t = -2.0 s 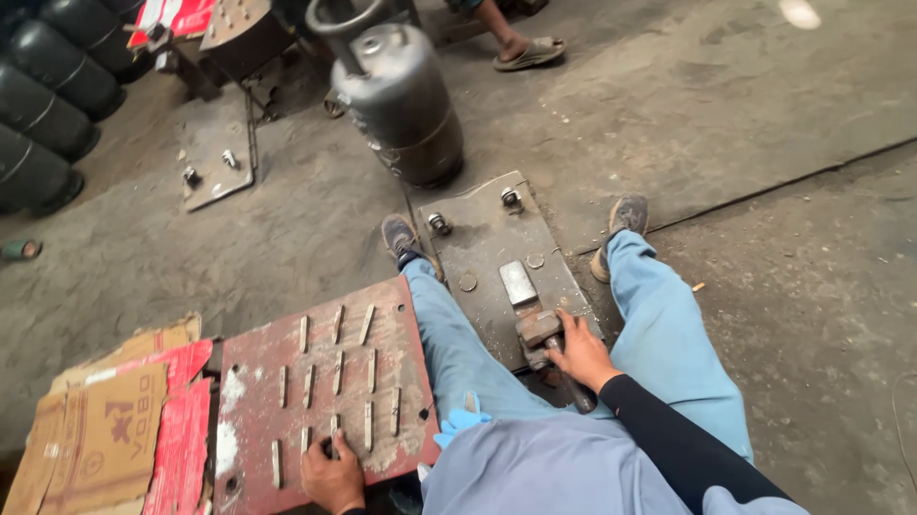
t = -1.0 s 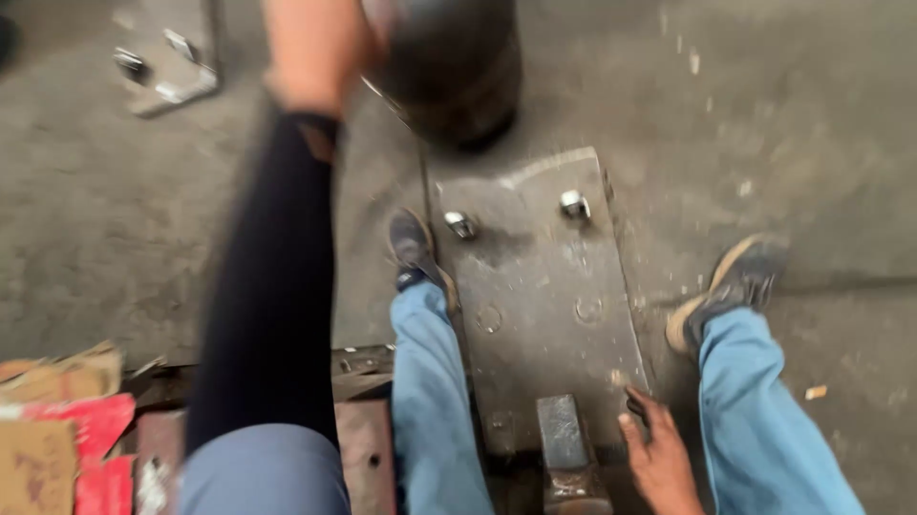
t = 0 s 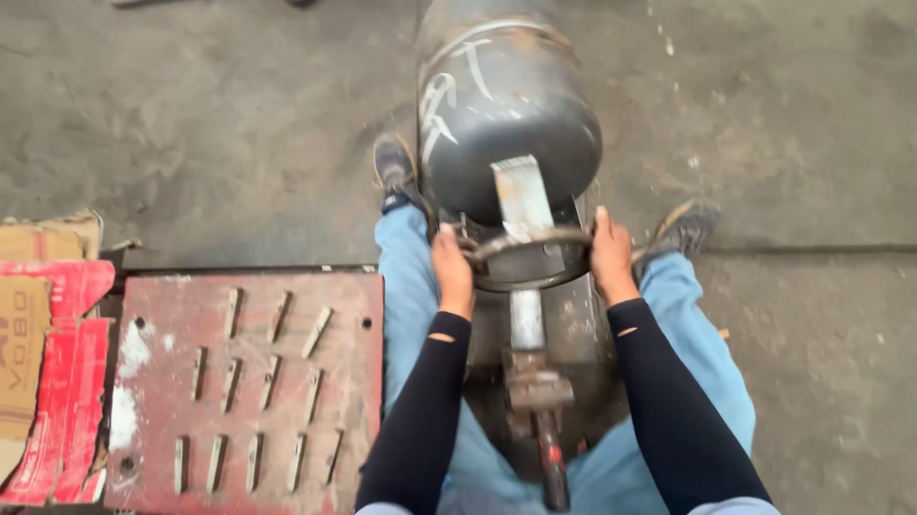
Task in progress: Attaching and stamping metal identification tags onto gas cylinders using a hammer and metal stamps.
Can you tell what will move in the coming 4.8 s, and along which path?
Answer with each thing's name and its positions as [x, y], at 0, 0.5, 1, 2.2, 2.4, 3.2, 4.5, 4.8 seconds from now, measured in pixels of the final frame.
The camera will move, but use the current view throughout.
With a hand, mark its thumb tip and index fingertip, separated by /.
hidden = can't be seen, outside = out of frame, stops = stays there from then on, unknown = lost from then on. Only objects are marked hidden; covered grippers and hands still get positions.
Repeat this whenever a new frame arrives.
gray gas cylinder with chalk numbers: [507, 112] [545, 186] [545, 186] [545, 186] [545, 186] [545, 186] [490, 149] [506, 154]
steel hammer: [545, 418] [545, 418] [574, 350] [616, 375] [592, 371] outside [536, 420] [536, 420]
steel number stamp: [295, 462] [295, 462] [295, 462] [326, 441] [331, 438] [562, 302] [288, 458] [288, 458]
left hand: [440, 229]/[459, 232] [422, 373]/[417, 365] [388, 441]/[376, 417] [392, 416]/[383, 399] [343, 460]/[325, 441] [563, 308]/[567, 293] [457, 290]/[473, 289] [522, 301]/[493, 301]
right hand: [598, 208]/[586, 233] [587, 332]/[595, 333] [568, 384]/[589, 364] [601, 405]/[620, 392] [591, 406]/[611, 393] [830, 434]/[799, 436] [547, 264]/[550, 271] [575, 279]/[562, 280]

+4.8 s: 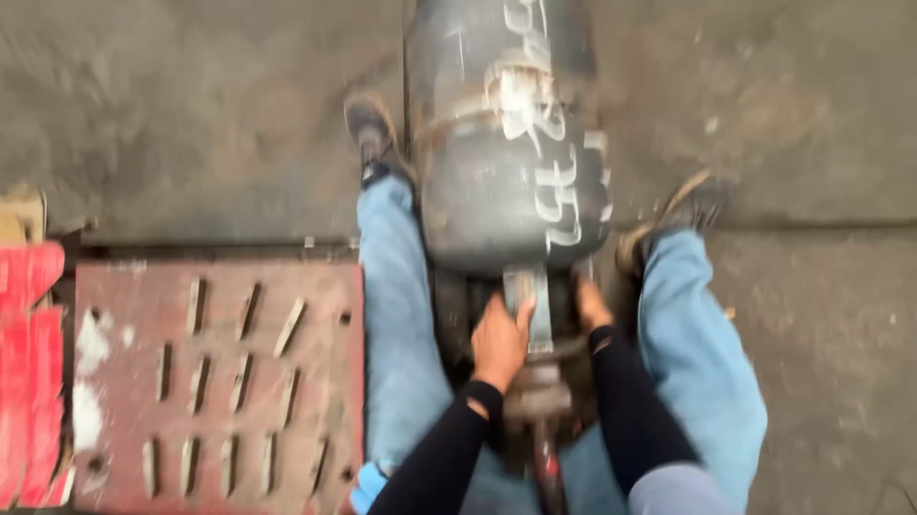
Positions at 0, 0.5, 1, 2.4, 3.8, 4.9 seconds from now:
gray gas cylinder with chalk numbers: [509, 132] [501, 115] [495, 129] [513, 170] stops
steel hammer: [542, 429] [542, 429] [542, 429] [547, 431] [596, 366] [574, 376]
steel number stamp: [289, 326] [289, 326] [289, 326] [289, 326] [536, 286] [508, 267]
left hand: [527, 292]/[497, 291] [517, 290]/[493, 292] [510, 294]/[489, 294] [301, 433]/[295, 429] [540, 285]/[533, 271] [527, 278]/[524, 265]
right hand: [581, 260]/[568, 261] [569, 254]/[546, 270] [560, 271]/[565, 277] [544, 416]/[571, 402] [578, 376]/[600, 363] [573, 385]/[591, 370]

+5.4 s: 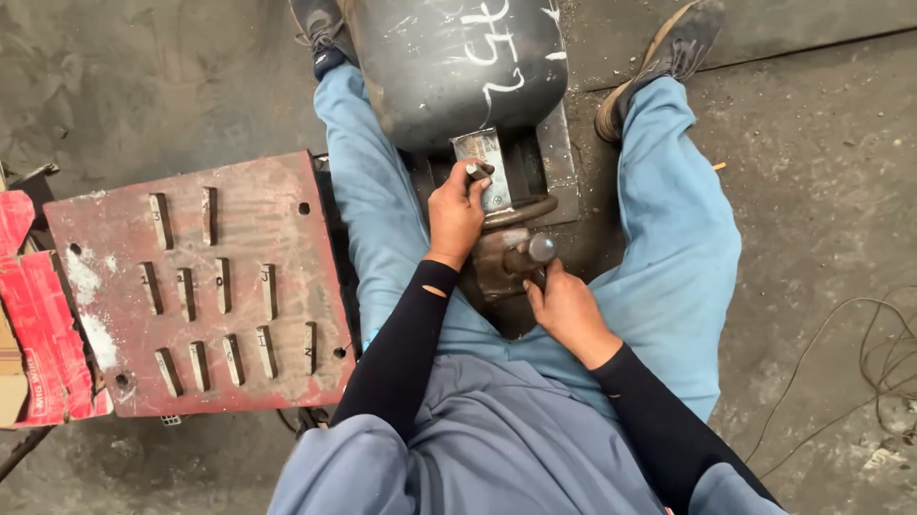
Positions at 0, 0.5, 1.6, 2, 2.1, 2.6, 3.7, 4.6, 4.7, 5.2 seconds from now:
steel hammer: [533, 257] [764, 200] [543, 265] [551, 264] [552, 263] [635, 170] [563, 259] [549, 262] [549, 250] [547, 202]
steel number stamp: [479, 172] [493, 191] [280, 244] stops
steel number stamp: [208, 216] [208, 216] [368, 184] [491, 161] [492, 163] [503, 181] [231, 242] stops
steel number stamp: [186, 293] [186, 293] [186, 293] [186, 293] [186, 293] [186, 293] [225, 302] [498, 176] [500, 182] [506, 201]
left hand: [484, 177]/[479, 164] [494, 201]/[493, 188] [380, 202]/[372, 184] [498, 167]/[490, 150] [498, 172]/[492, 154] [494, 185]/[498, 167] [225, 305]/[209, 291] [503, 185]/[495, 167] [502, 194]/[498, 178] [506, 217]/[509, 203]
right hand: [528, 284]/[550, 272] [585, 260]/[602, 275] [542, 295]/[562, 281] [546, 288]/[567, 276] [545, 289]/[565, 276] [574, 222]/[593, 212] [553, 285]/[572, 264] [544, 285]/[565, 270] [545, 281]/[564, 278] [560, 248]/[578, 238]

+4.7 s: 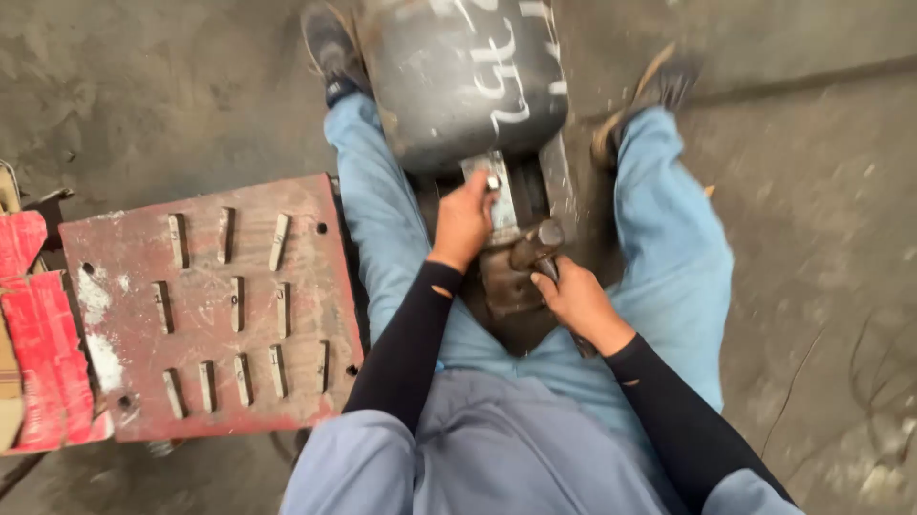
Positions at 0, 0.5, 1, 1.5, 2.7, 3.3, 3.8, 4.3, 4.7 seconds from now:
steel hammer: [539, 249] [536, 200] [579, 275] [556, 268] [696, 297] [576, 265] [544, 274] [545, 266] [747, 257]
steel number stamp: [491, 183] [495, 202] [183, 299] [228, 284] [507, 223] [197, 314] stops
steel number stamp: [206, 386] [206, 386] [206, 386] [206, 386] [206, 386] [307, 317] [420, 240] [501, 178] [490, 205]
left hand: [493, 195]/[489, 179] [497, 217]/[499, 203] [205, 304]/[188, 298] [248, 295]/[228, 282] [502, 225]/[507, 211] [218, 348]/[187, 337] [430, 240]/[424, 225] [504, 185]/[499, 169] [506, 205]/[505, 188]
right hand: [535, 278]/[553, 276] [549, 245]/[566, 235] [567, 299]/[592, 281] [545, 291]/[572, 280] [574, 279]/[586, 275] [569, 292]/[595, 274] [538, 294]/[560, 284] [542, 291]/[562, 282] [598, 260]/[603, 251]

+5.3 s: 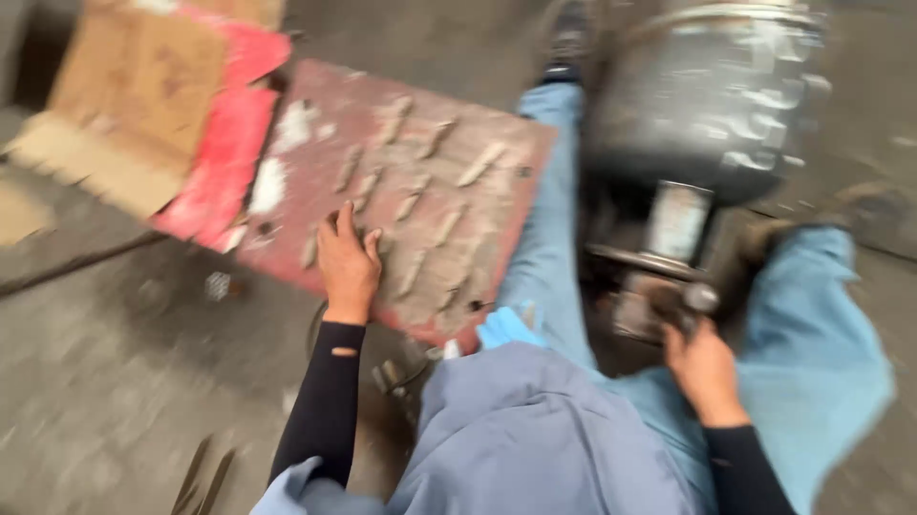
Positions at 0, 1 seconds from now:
steel hammer: [685, 306] outside
steel number stamp: [449, 226] [689, 238]
left hand: [389, 244]/[369, 212] [677, 246]/[688, 235]
right hand: [667, 330]/[693, 328] [868, 331]/[871, 328]

